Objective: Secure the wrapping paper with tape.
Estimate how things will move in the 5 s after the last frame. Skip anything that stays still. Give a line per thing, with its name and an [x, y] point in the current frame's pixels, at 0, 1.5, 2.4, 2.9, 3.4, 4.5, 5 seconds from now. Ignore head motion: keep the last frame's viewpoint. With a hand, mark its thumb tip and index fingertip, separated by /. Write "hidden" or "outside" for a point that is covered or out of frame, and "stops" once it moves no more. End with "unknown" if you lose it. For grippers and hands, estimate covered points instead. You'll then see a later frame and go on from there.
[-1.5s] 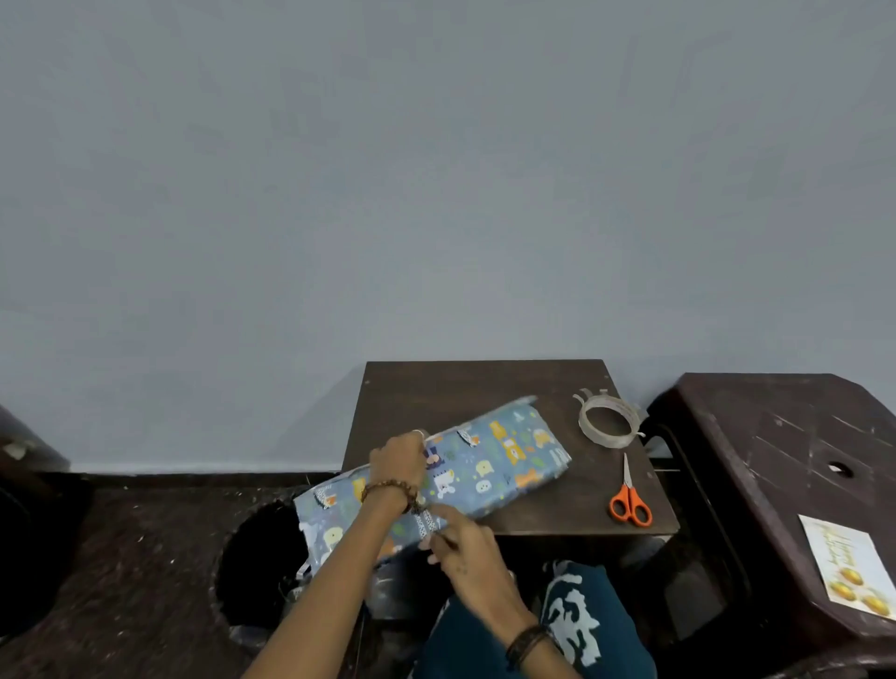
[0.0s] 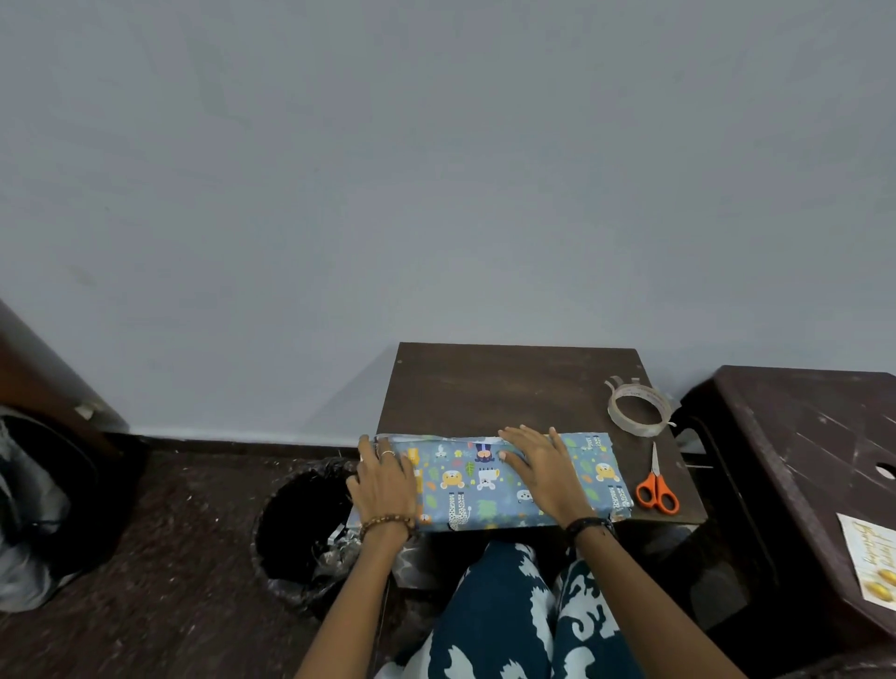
left hand: [401, 452]/[384, 437] [484, 453]/[482, 423] [475, 444]/[487, 428] [486, 458]/[485, 423] [479, 460]/[468, 423] [481, 413]/[473, 413] [468, 470]/[478, 455]
right hand: [501, 447]/[497, 428] [494, 469]/[494, 456] [480, 517]/[488, 445] [506, 457]/[500, 432] [502, 458]/[506, 462] [488, 478]/[492, 447] [486, 476]/[498, 449]

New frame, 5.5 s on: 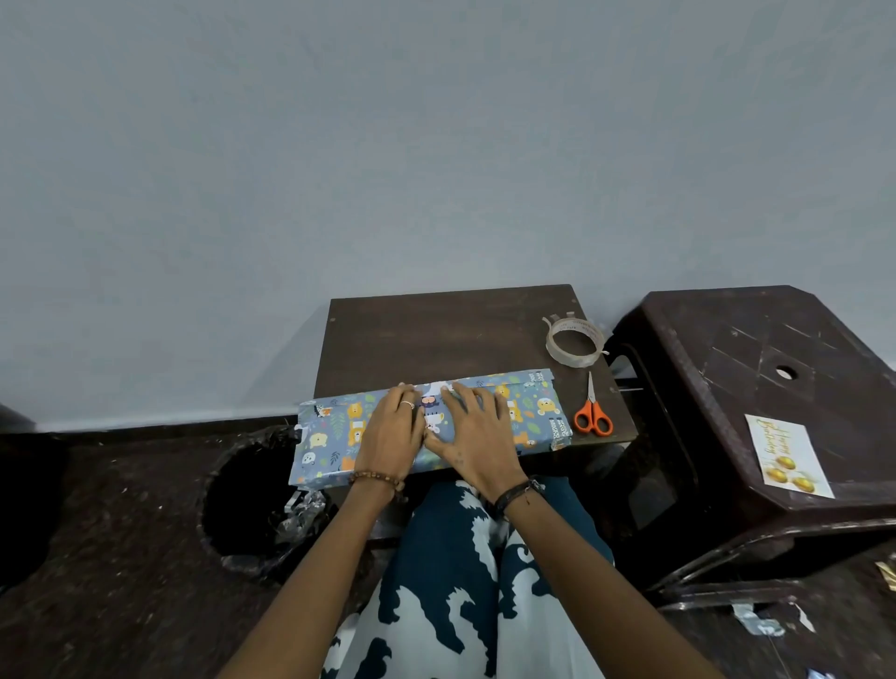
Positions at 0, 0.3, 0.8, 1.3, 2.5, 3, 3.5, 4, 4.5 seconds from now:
small strip of clear tape: hidden hidden hidden hidden hidden hidden [579, 358] [494, 356] [435, 387]
right hand: [427, 427]/[445, 389] [476, 376]/[483, 380] [545, 323]/[569, 323] [563, 326]/[551, 331] [580, 368]/[580, 370] [580, 391]/[574, 390] [591, 370]/[574, 354] [495, 354]/[490, 357] [440, 376]/[440, 386]

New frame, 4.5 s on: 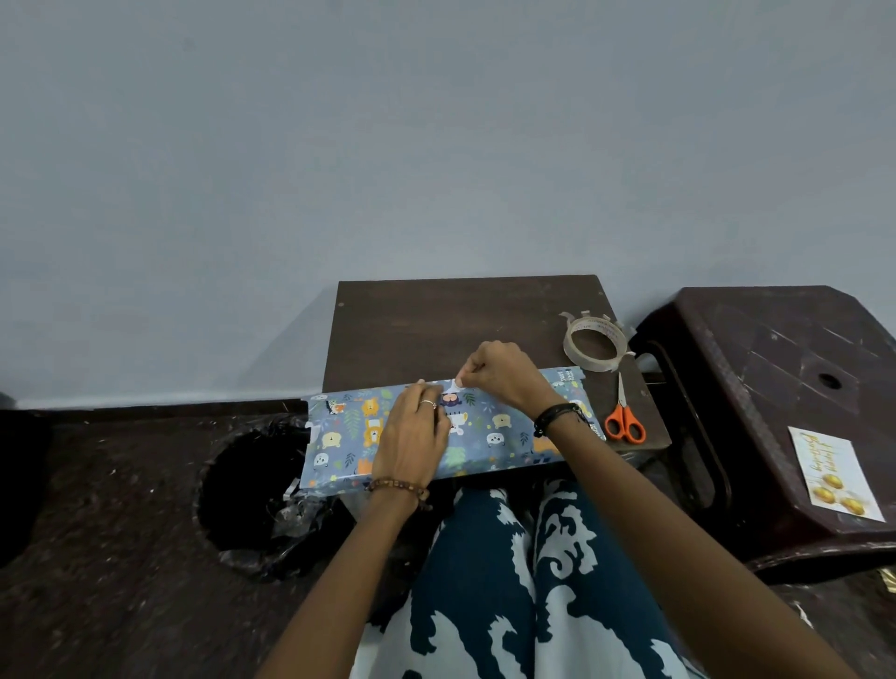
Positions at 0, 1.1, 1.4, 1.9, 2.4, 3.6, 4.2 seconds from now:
box wrapped in blue animal-print paper: [451, 430] [450, 430] [453, 424] [471, 389] [477, 408] [481, 399] [473, 392]
left hand: [438, 409]/[437, 388] [439, 431]/[449, 401] [429, 433]/[447, 402] [495, 473]/[472, 434] [469, 500]/[451, 443] [443, 478]/[457, 450] [445, 470]/[453, 462]
right hand: [462, 374]/[461, 385] [471, 369]/[467, 372] [524, 470]/[493, 367] [472, 430]/[533, 366] [522, 499]/[539, 431] [553, 473]/[529, 455] [530, 458]/[524, 448]

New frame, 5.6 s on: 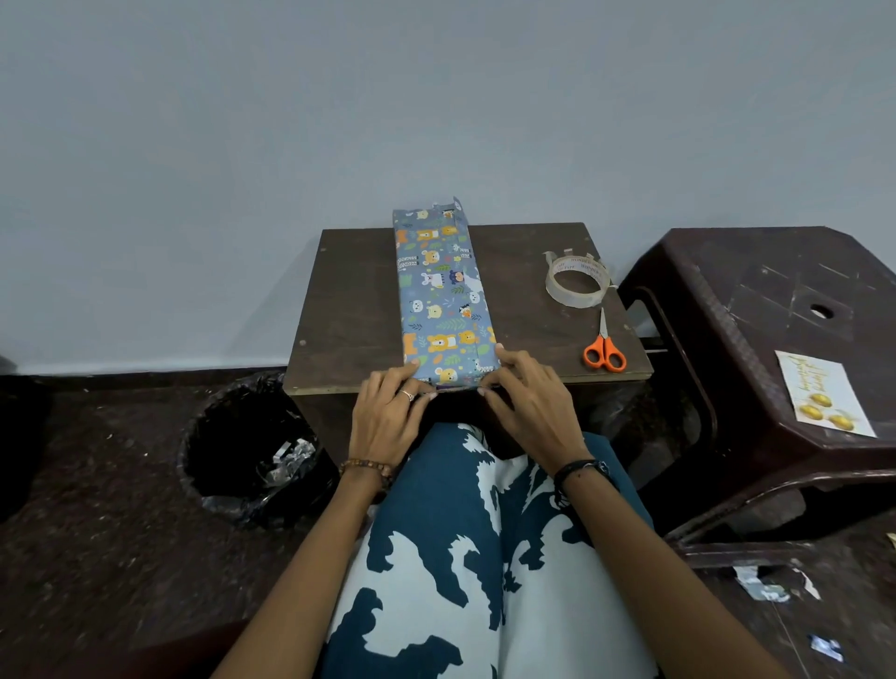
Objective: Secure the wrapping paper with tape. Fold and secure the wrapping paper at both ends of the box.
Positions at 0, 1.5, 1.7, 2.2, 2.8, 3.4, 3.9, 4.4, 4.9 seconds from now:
box wrapped in blue animal-print paper: [442, 294] [443, 291] [443, 289] [434, 287] [405, 290] stops
roll of clear tape: [577, 280] [577, 280] [577, 280] [577, 280] [573, 278] [548, 282] [548, 280] [548, 280] [539, 281]
left hand: [429, 386]/[422, 385] [473, 374]/[483, 361] [473, 373]/[478, 357] [482, 365]/[480, 358] [502, 344]/[497, 333] stops
right hand: [487, 384]/[494, 383] [492, 384]/[500, 358] [494, 378]/[499, 362] [507, 374]/[498, 355] [540, 271]/[557, 276] [573, 312]/[557, 278] [553, 295]/[554, 305] [557, 307]/[548, 309] [553, 314]/[543, 311]

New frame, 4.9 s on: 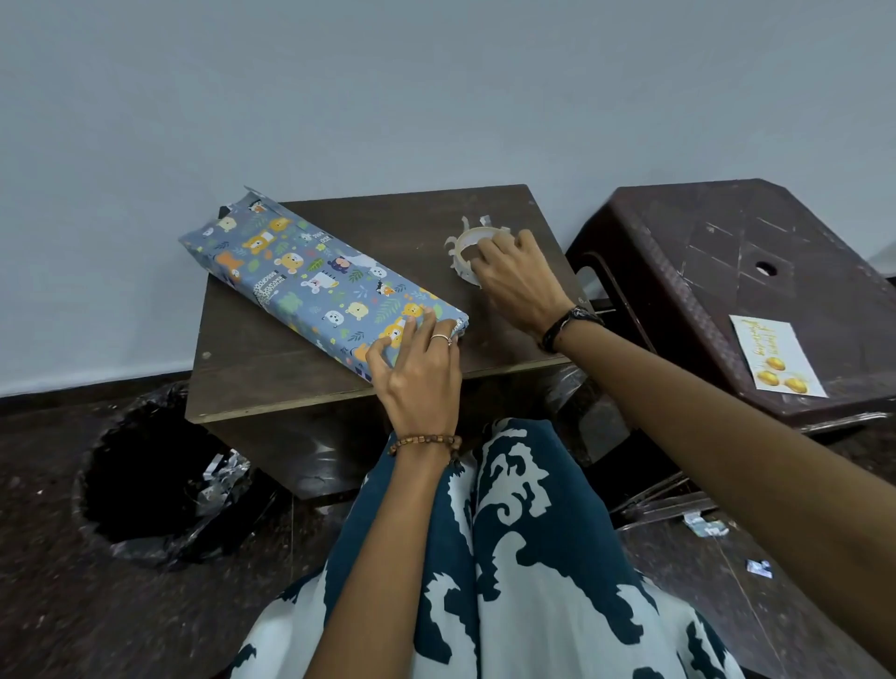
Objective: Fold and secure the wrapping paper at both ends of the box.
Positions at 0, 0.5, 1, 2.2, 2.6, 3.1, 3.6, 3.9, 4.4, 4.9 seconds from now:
box wrapped in blue animal-print paper: [322, 283] [322, 285] [321, 283] [325, 281] [326, 280] [328, 280] [327, 280] [331, 278] [333, 278] [315, 325]
small strip of clear tape: hidden hidden [478, 296] [480, 331] [463, 333] [461, 331] [469, 330] [467, 328] [467, 326] hidden
left hand: [448, 337]/[445, 329] [448, 336]/[447, 329] [448, 336]/[446, 327] [450, 335]/[439, 326] [450, 336]/[437, 326] [456, 337]/[447, 332] [442, 341]/[434, 327] [445, 340]/[436, 327] [446, 342]/[438, 335] [465, 253]/[453, 249]
right hand: [504, 293]/[493, 290] [507, 284]/[496, 284] [486, 289]/[487, 292] [464, 330]/[507, 293] [467, 324]/[505, 293] [463, 321]/[492, 295] [474, 325]/[488, 300] [474, 322]/[487, 306] [473, 317]/[486, 304] [527, 294]/[521, 277]

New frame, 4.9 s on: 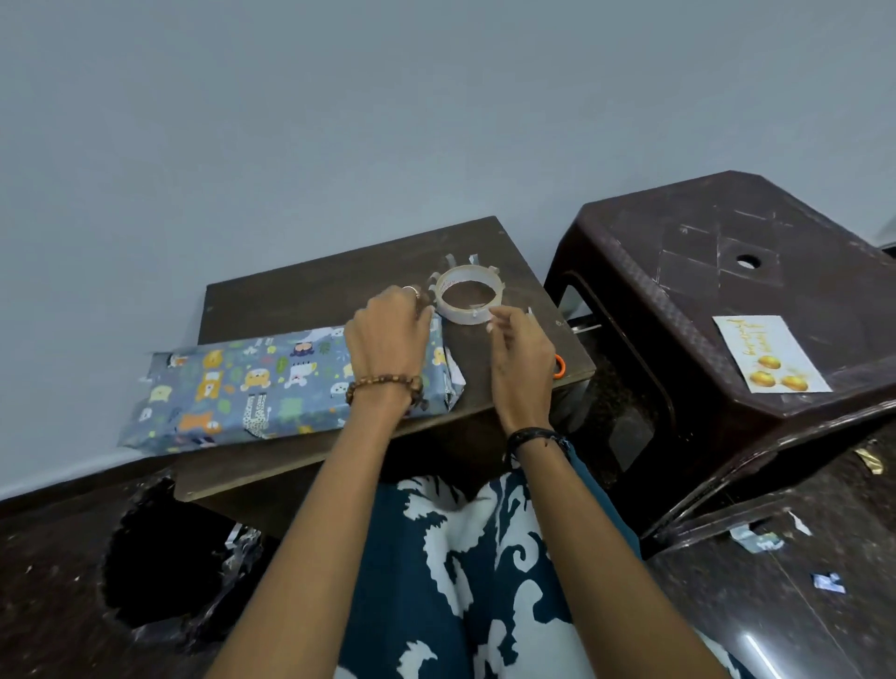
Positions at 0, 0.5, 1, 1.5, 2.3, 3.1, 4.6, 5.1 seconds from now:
roll of clear tape: [466, 293] [471, 293] [482, 297] [477, 292] [484, 281] stops
small strip of clear tape: hidden hidden [481, 324] [490, 332] [467, 375] [455, 378] stops
left hand: [426, 295]/[416, 293] [463, 297]/[458, 291] [463, 305]/[463, 301] [462, 301]/[472, 294] [470, 315]/[473, 298] [463, 384]/[470, 366] [457, 385]/[453, 377] [460, 391]/[455, 370]
right hand: [496, 326]/[488, 309] [483, 309]/[480, 313] [485, 323]/[487, 328] [494, 339]/[491, 334] [476, 378]/[490, 345] [441, 384]/[485, 340] [463, 377]/[465, 369] [448, 379]/[487, 366]

